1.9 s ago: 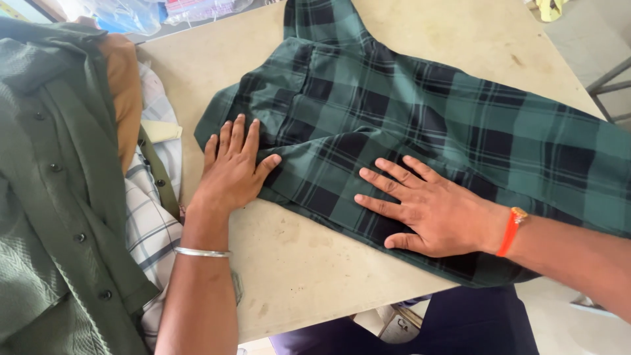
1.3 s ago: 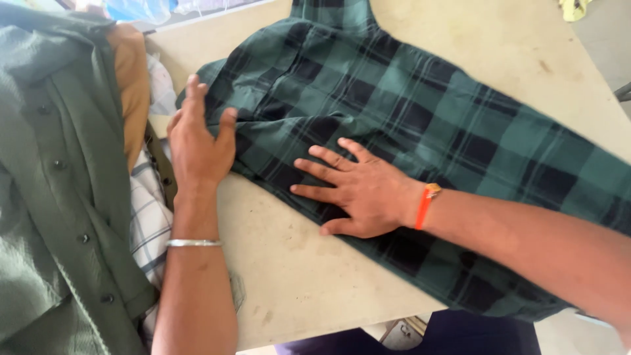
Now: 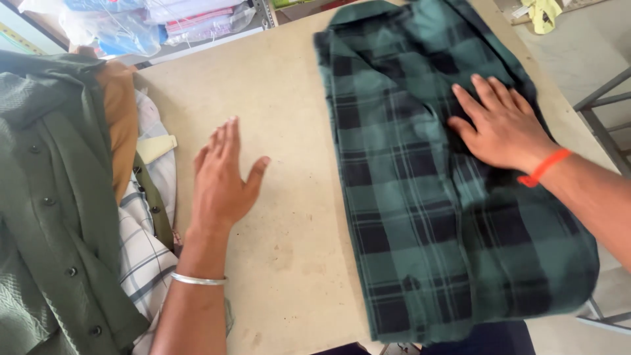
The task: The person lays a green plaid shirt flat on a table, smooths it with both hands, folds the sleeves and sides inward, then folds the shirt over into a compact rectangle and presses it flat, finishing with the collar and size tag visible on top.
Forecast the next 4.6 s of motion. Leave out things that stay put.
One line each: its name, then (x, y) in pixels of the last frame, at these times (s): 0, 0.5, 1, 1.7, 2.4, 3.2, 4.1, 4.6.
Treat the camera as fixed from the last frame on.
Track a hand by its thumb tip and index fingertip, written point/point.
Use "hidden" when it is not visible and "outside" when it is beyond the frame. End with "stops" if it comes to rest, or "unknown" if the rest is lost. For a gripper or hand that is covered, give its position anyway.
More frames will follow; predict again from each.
green plaid shirt: (454, 177) (460, 162) (402, 170) (392, 164) (433, 200) (393, 154) (408, 148) (409, 147)
left hand: (265, 156)/(226, 115) (281, 172)/(256, 131) (251, 145)/(214, 113) (306, 198)/(289, 146) (296, 224)/(299, 163) (277, 189)/(256, 139) (260, 190)/(244, 156) (255, 195)/(239, 159)
right hand: (455, 125)/(457, 87) (380, 213)/(362, 166) (331, 112)/(328, 77) (484, 74)/(487, 33) unknown

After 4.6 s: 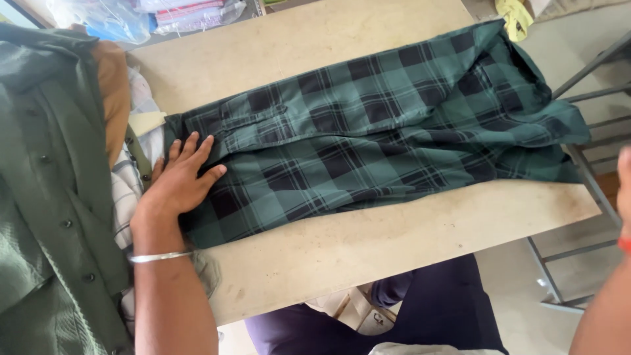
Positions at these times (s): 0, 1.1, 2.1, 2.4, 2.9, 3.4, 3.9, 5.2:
green plaid shirt: (365, 136) (377, 138) (373, 148) (372, 139) (371, 158) (372, 158) (370, 165) (368, 166)
left hand: (223, 171)/(211, 139) (290, 246)/(286, 216) (286, 240)/(274, 242) (289, 234)/(275, 209) (267, 249)/(252, 223) (262, 249)/(260, 235) (256, 329)/(240, 323) (225, 309)/(208, 275)
right hand: (611, 162)/(588, 180) (537, 255)/(556, 214) (561, 235)/(539, 215) (564, 230)/(538, 207) (519, 230)/(525, 213) (527, 221)/(529, 213) (516, 255)/(520, 228) (467, 255)/(505, 222)

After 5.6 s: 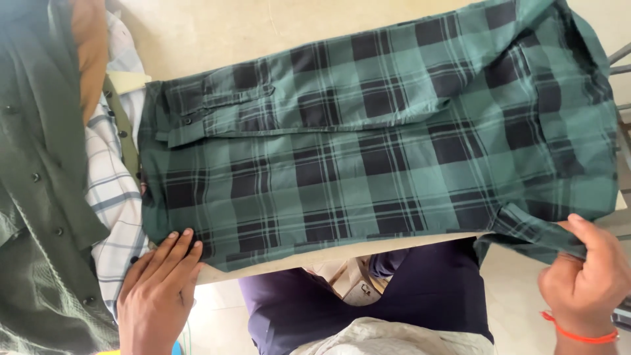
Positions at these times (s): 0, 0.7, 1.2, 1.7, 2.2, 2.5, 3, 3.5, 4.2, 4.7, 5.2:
green plaid shirt: (385, 140) (392, 147) (375, 121) (368, 113) (368, 119) (365, 114) (365, 116) (367, 117) (366, 117) (376, 123) (367, 126)
left hand: (197, 263)/(196, 245) (154, 243)/(169, 230) (179, 156)/(188, 151) (217, 148)/(195, 103) (252, 145)/(230, 111) (238, 138)/(205, 109) (233, 138)/(199, 109) (234, 139)/(200, 110) (232, 139)/(194, 112) outside/(346, 258) (291, 345)/(303, 306)

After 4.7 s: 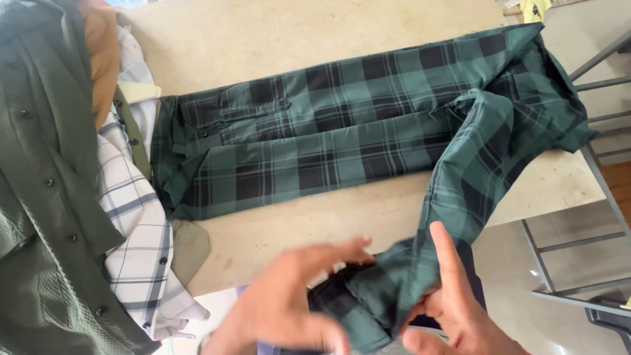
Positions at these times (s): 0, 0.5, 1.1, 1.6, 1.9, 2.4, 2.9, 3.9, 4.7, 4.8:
green plaid shirt: (375, 123) (364, 129) (358, 127) (364, 112) (363, 118) (354, 128) (345, 126) (351, 116) (385, 119) (385, 119)
left hand: (348, 338)/(359, 239) (302, 336)/(312, 297) (152, 173)/(153, 166) (197, 173)/(164, 134) (226, 187)/(213, 156) (312, 291)/(278, 244) (285, 290)/(287, 275) (290, 291)/(241, 273) (314, 318)/(312, 275) (307, 306)/(310, 272)
right hand: (411, 333)/(433, 234) (371, 330)/(357, 275) (399, 118)/(396, 103) (382, 126)/(396, 77) (384, 131)/(394, 89) (393, 91)/(378, 57) (332, 108)/(344, 65) (333, 127)/(318, 83) (542, 110)/(539, 87) (562, 185)/(558, 169)

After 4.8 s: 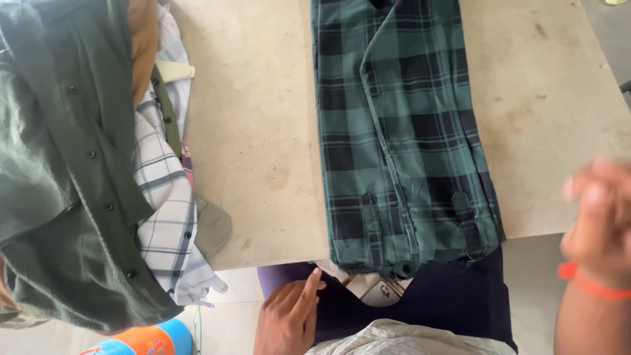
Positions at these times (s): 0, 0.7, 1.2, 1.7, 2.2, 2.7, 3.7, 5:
green plaid shirt: (399, 113) (386, 128) (391, 145) (392, 154) (385, 124) (367, 101) (357, 102) (361, 147)
left hand: (314, 301)/(318, 268) (322, 311)/(341, 279) (337, 328)/(353, 315) (341, 351)/(350, 348) (307, 150)/(318, 146) (311, 115)/(313, 113) (371, 199)/(346, 132) (357, 177)/(336, 129)
right hand: (591, 195)/(588, 178) (466, 291)/(497, 253) (514, 328)/(486, 297) (528, 351)/(510, 340) (525, 140)/(512, 130) (427, 98)/(417, 93) (386, 187)/(370, 128) (366, 172)/(364, 118)

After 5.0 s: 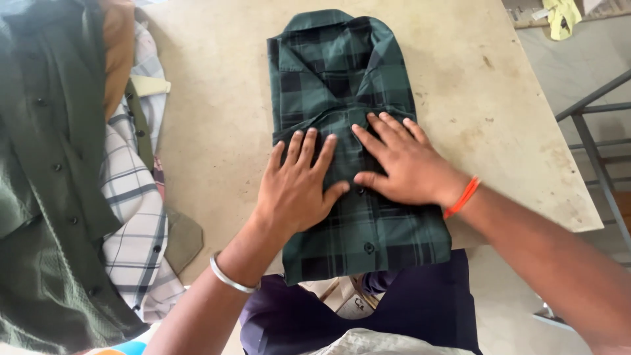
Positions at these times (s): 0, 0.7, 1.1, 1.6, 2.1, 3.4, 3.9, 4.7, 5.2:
left hand: (347, 177)/(329, 128) (345, 117)/(344, 84) (343, 116)/(344, 87) (346, 114)/(341, 80) (346, 109)/(311, 71) (341, 122)/(335, 91) (340, 123)/(331, 87) (335, 117)/(317, 79) (333, 115)/(313, 75)
right hand: (357, 173)/(357, 119) (355, 115)/(354, 87) (319, 242)/(297, 204) (358, 164)/(362, 119) (351, 89)/(361, 50) (345, 116)/(347, 87) (333, 164)/(316, 125) (346, 156)/(341, 111) (350, 133)/(351, 89)

